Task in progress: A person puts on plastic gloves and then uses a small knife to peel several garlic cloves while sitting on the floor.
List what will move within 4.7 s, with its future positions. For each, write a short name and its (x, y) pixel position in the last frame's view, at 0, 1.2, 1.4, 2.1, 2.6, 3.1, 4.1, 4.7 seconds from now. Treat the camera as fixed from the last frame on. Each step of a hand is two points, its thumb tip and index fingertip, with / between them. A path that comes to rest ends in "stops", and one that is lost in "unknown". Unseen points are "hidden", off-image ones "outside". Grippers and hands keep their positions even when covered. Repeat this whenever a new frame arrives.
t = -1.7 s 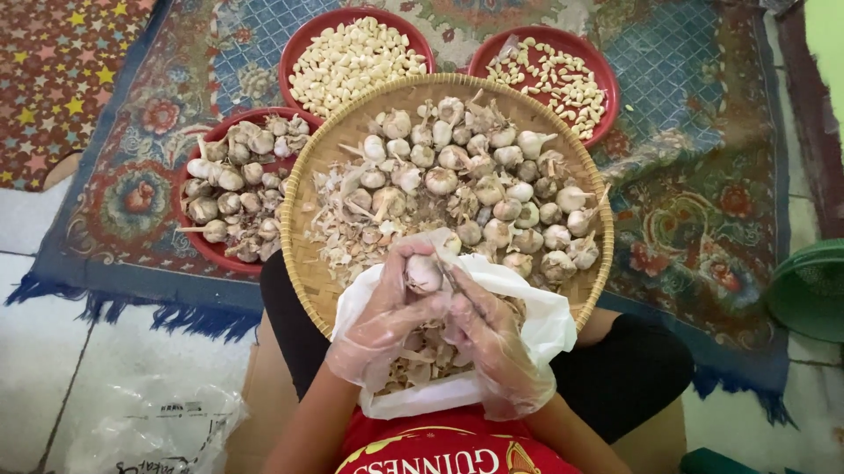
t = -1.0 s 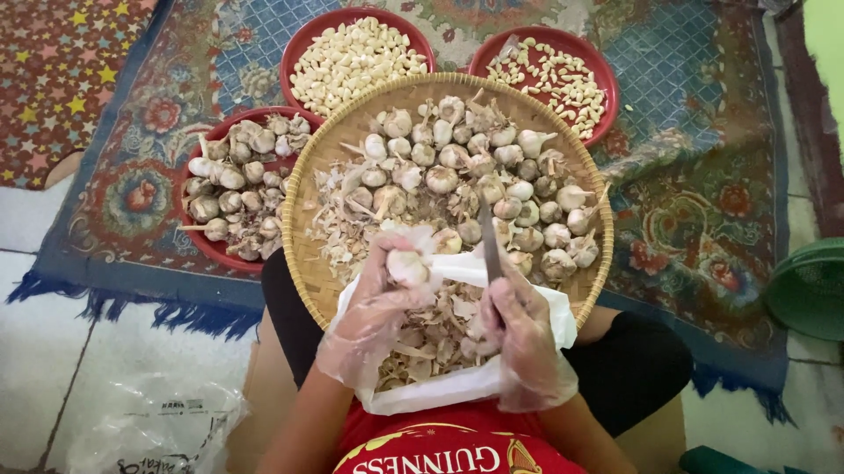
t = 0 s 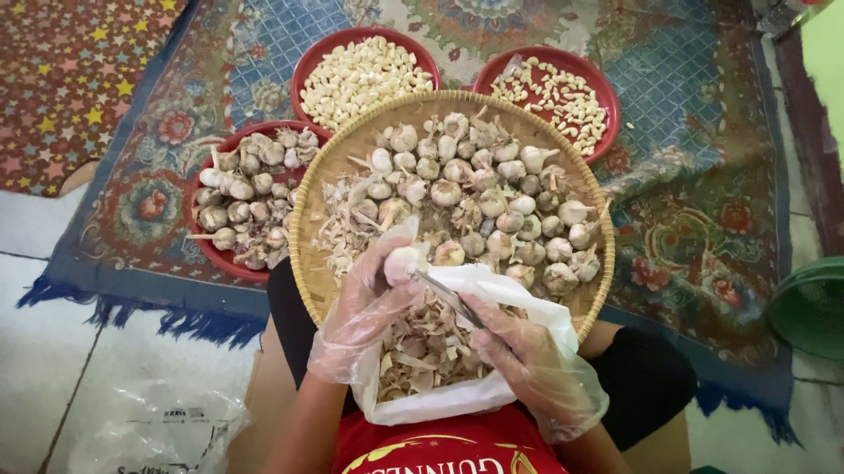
white garlic bulb: (405, 266) (421, 273) (423, 276) (411, 272) (415, 279) (421, 280) (386, 219) (407, 226)
small knife with dark handle: (458, 304) (439, 282) (440, 280) (460, 296) (435, 287) (478, 266) (419, 276) (345, 349)
left hand: (418, 291)/(413, 244) (433, 298)/(426, 250) (437, 300)/(430, 255) (417, 296)/(412, 252) (429, 300)/(427, 262) (434, 306)/(432, 260) (417, 229)/(382, 202) (359, 220)/(394, 186)
right hand: (479, 338)/(463, 296) (448, 316)/(441, 264) (446, 311)/(444, 267) (472, 325)/(455, 282) (451, 316)/(443, 271) (488, 280)/(467, 307) (377, 329)/(406, 265) (373, 316)/(376, 312)

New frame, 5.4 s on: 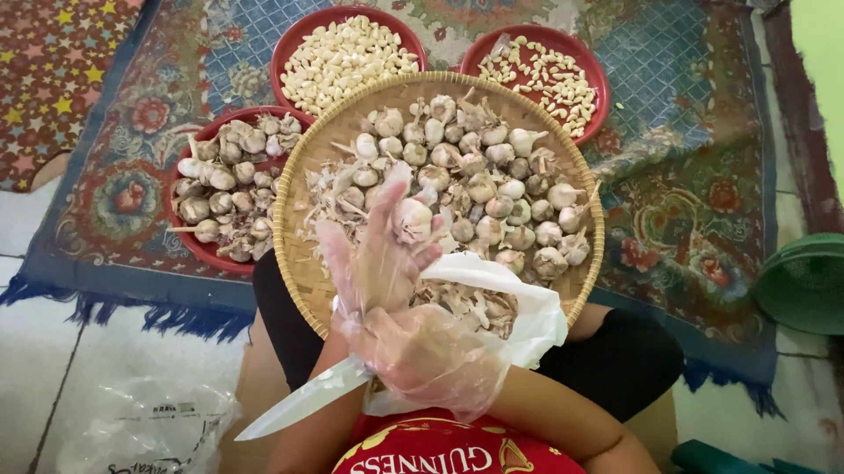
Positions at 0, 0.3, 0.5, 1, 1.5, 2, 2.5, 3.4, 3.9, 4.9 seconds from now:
white garlic bulb: (411, 220) (396, 216) (408, 218) (407, 225) (392, 222) (407, 251) (417, 269) (411, 285) (385, 260) (372, 240)
small knife with dark handle: (323, 390) (387, 336) (402, 273) (335, 293) (380, 279) (420, 266) (430, 281) (420, 273) (464, 272) (539, 249)
left hand: (326, 233)/(403, 185) (332, 236)/(384, 182) (358, 237)/(396, 192) (305, 238)/(387, 187) (390, 241)/(382, 191) (412, 282)/(411, 223) (414, 290)/(432, 240) (444, 296)/(436, 283) (407, 273)/(410, 244) (389, 239)/(379, 209)
right hand: (373, 343)/(337, 314) (376, 359)/(372, 329) (363, 286)/(355, 269) (347, 320)/(324, 257) (445, 257)/(437, 208) (436, 297)/(428, 237) (450, 301)/(431, 246) (439, 299)/(427, 258) (474, 272)/(457, 259) (532, 241)/(497, 220)

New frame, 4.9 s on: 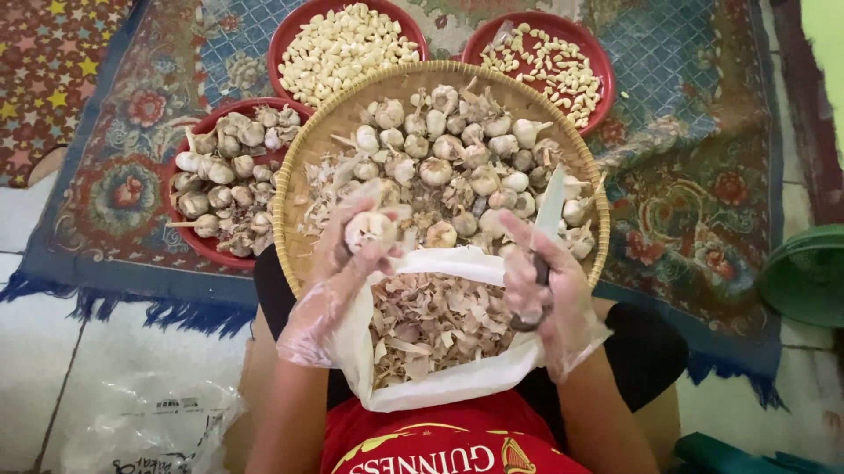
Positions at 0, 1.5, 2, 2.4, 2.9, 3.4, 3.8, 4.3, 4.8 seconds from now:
white garlic bulb: (371, 233) (417, 253) (416, 254) (422, 274) (398, 263) (408, 263) (417, 269) (423, 273) (410, 268)
small knife with dark handle: (543, 241) (455, 242) (453, 262) (466, 269) (471, 292) (456, 286) (460, 276) (452, 272) (453, 286)
left hand: (388, 233)/(378, 201) (435, 273)/(432, 234) (434, 276)/(424, 230) (429, 300)/(428, 256) (398, 286)/(403, 237) (412, 286)/(411, 246) (434, 297)/(424, 251) (441, 301)/(430, 255) (400, 283)/(414, 243)
right hand: (536, 232)/(500, 211) (457, 264)/(449, 218) (459, 290)/(452, 234) (468, 289)/(462, 250) (474, 307)/(453, 268) (468, 318)/(446, 268) (459, 295)/(446, 254) (459, 290)/(442, 258) (467, 307)/(437, 255)

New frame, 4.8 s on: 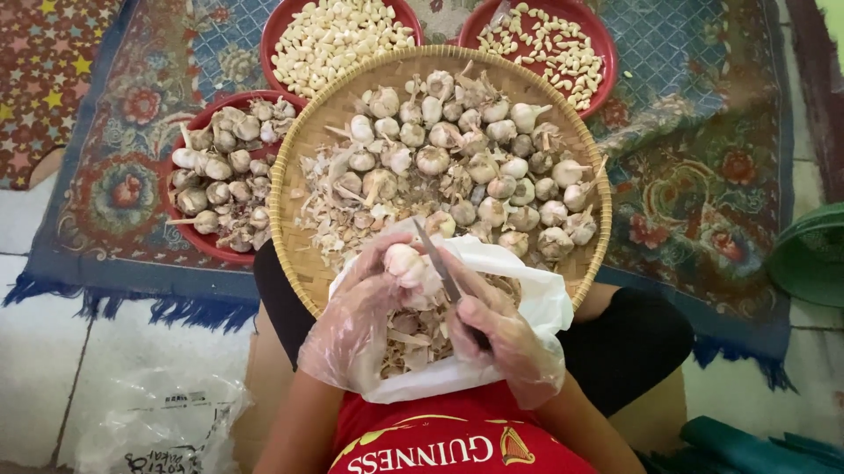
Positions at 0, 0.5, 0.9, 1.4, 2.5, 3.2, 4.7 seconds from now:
white garlic bulb: (405, 265) (395, 263) (413, 312) (410, 306) (409, 265) (386, 247) (404, 264)
small knife with dark handle: (448, 283) (455, 271) (452, 287) (454, 286) (447, 270) (448, 278) (432, 266)
left hand: (394, 280)/(408, 240) (392, 285)/(408, 245) (409, 326)/(436, 268) (398, 319)/(430, 289) (421, 289)/(423, 241) (401, 268)/(391, 225) (411, 277)/(417, 256)
right hand: (462, 304)/(433, 251) (465, 288)/(439, 251) (471, 297)/(433, 256) (478, 298)/(429, 271) (457, 300)/(439, 251) (475, 315)/(460, 276) (445, 287)/(424, 258)

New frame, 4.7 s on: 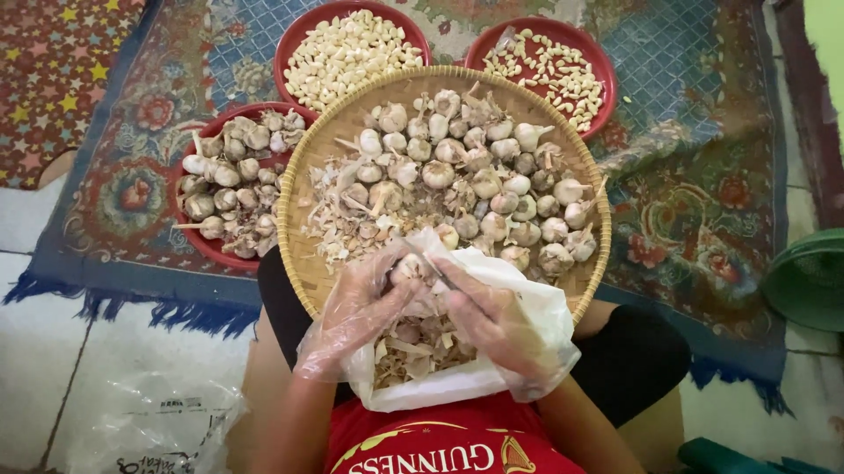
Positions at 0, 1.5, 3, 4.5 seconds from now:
white garlic bulb: (410, 271) (406, 271) (392, 275) (407, 273)
small knife with dark handle: (438, 274) (427, 283) (473, 270) (443, 270)
left hand: (417, 284)/(423, 264) (419, 294)/(409, 265) (392, 293)/(401, 255) (418, 290)/(401, 256)
right hand: (451, 294)/(430, 266) (432, 316)/(429, 260) (479, 282)/(450, 299) (458, 287)/(428, 283)

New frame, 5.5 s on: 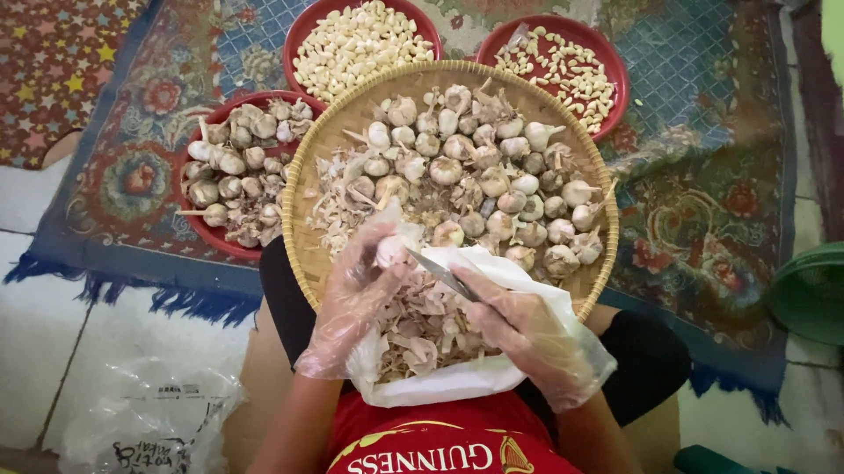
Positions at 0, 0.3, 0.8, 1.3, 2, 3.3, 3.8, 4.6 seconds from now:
white garlic bulb: (394, 253) (394, 250) (400, 257) (410, 265) (420, 275) (390, 246) (395, 247) (407, 266)
small knife with dark handle: (448, 279) (453, 280) (472, 261) (431, 263) (442, 275) (453, 284) (468, 275) (469, 257)
left hand: (409, 271)/(400, 238) (404, 272)/(389, 234) (415, 273)/(401, 243) (433, 281)/(416, 253) (419, 298)/(426, 257) (400, 268)/(397, 232) (406, 273)/(397, 237) (409, 284)/(418, 247)
right hand: (474, 313)/(452, 268) (479, 315)/(464, 274) (483, 284)/(468, 246) (447, 289)/(429, 254) (459, 291)/(434, 252) (477, 320)/(461, 277) (479, 303)/(467, 254) (481, 287)/(467, 252)

